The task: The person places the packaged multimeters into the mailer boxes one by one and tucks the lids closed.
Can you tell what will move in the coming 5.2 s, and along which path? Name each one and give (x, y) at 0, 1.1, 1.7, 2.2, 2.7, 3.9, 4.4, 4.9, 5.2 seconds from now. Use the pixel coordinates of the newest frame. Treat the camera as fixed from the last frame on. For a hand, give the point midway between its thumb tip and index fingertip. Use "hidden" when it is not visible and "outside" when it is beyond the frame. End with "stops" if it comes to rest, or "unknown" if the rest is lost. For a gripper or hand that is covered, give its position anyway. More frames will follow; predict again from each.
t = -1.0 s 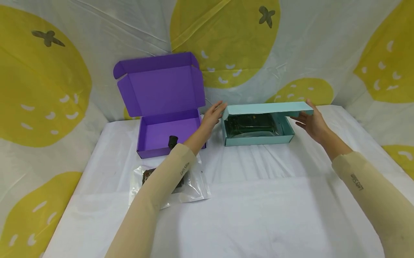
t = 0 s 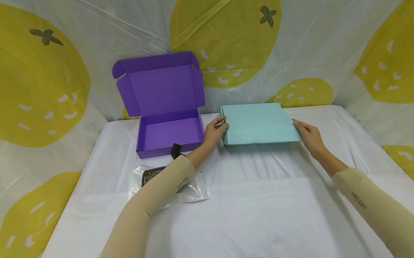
left hand: (232, 120) (233, 135) (233, 136) (234, 136) (233, 138) (230, 125) stops
right hand: (301, 121) (304, 134) (302, 135) (303, 134) (302, 136) (299, 131) (300, 131) (298, 132) (297, 132)

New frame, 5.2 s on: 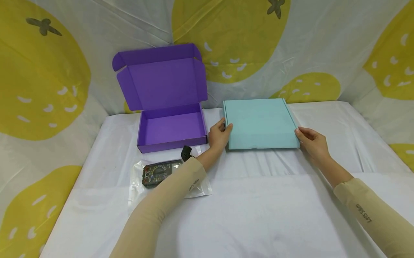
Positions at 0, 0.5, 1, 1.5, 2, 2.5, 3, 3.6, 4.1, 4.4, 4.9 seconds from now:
left hand: (232, 120) (233, 120) (233, 121) (233, 121) (233, 122) (234, 122) (234, 122) (233, 122) (233, 122) (233, 121) (241, 129)
right hand: (302, 129) (302, 131) (303, 132) (303, 134) (302, 133) (303, 134) (303, 134) (300, 124) (298, 120) unknown

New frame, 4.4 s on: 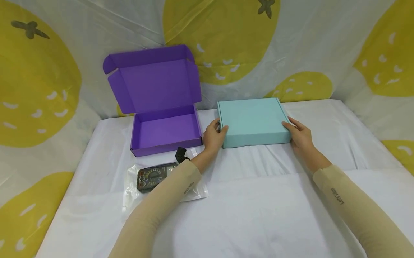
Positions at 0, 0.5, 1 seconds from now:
left hand: (228, 122) (236, 129) unknown

